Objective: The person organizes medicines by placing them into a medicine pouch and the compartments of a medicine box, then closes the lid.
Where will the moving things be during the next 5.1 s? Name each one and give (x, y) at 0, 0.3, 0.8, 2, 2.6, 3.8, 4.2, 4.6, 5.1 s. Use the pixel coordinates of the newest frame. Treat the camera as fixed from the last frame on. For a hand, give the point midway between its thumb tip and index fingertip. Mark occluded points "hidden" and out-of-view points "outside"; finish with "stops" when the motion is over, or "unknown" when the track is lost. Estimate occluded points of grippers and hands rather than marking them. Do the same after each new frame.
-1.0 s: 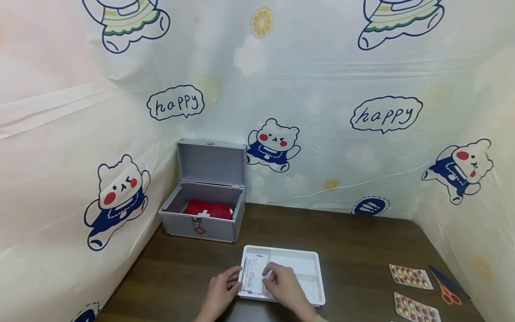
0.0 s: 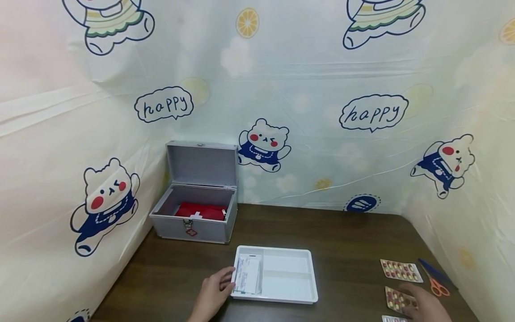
red-yellow capsule blister pack: (406, 303) (402, 300) (400, 296) (322, 284) (298, 287) stops
right hand: (391, 300) (393, 302) (391, 289) (311, 278) (285, 281) (285, 287) (308, 274) (373, 260) (389, 270)

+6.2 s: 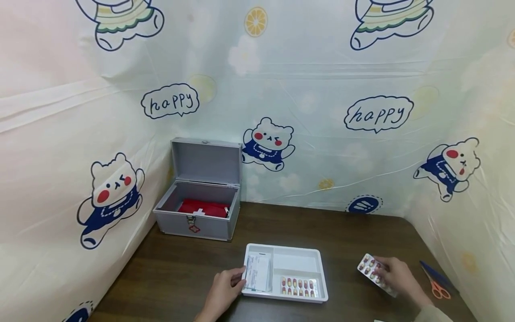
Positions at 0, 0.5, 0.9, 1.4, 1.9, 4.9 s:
red-yellow capsule blister pack: (377, 275) (359, 275) (347, 276) (328, 281) (311, 280) (297, 286)
right hand: (368, 266) (348, 266) (337, 267) (318, 275) (303, 275) unknown

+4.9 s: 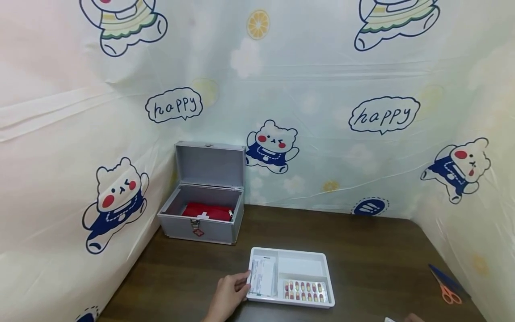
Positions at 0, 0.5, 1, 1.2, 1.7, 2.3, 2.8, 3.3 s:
orange capsule blister pack: hidden hidden hidden (353, 302) (325, 290) (310, 285) (306, 289) (308, 290)

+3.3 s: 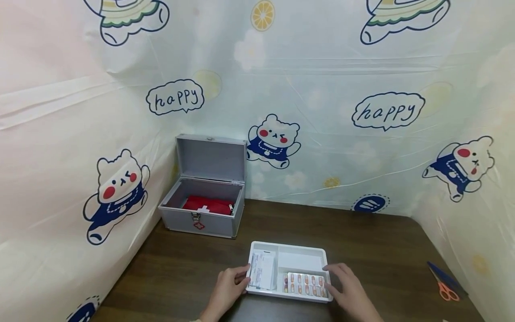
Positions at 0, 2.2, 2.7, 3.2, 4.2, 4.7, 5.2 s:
dark capsule silver blister pack: hidden hidden hidden hidden (357, 295) (338, 289) (319, 282)

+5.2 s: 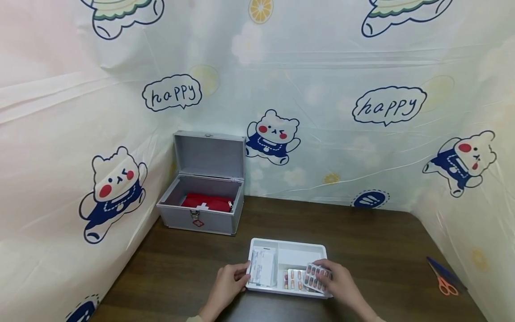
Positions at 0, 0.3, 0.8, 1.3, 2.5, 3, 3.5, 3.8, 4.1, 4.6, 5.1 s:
dark capsule silver blister pack: (319, 279) (313, 278) (304, 280) stops
blue tweezers: (446, 273) (446, 273) (446, 273) (446, 273) (441, 270) (439, 277) (417, 262) (393, 258) (376, 257) (353, 255) (329, 253)
right hand: (307, 272) (302, 272) (298, 276) (304, 271) (434, 277) (438, 282) (409, 265) (385, 261) (368, 260) (345, 258) (321, 256)

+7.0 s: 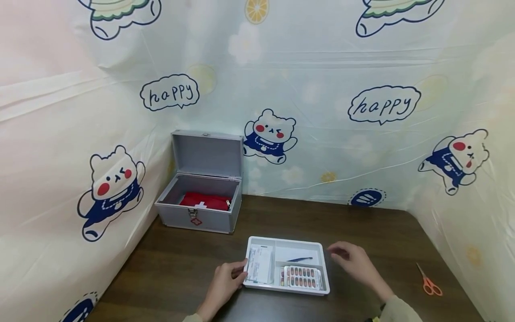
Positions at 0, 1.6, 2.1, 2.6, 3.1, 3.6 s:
small orange scissors: (428, 283) hidden hidden (412, 276) (385, 266) (368, 261)

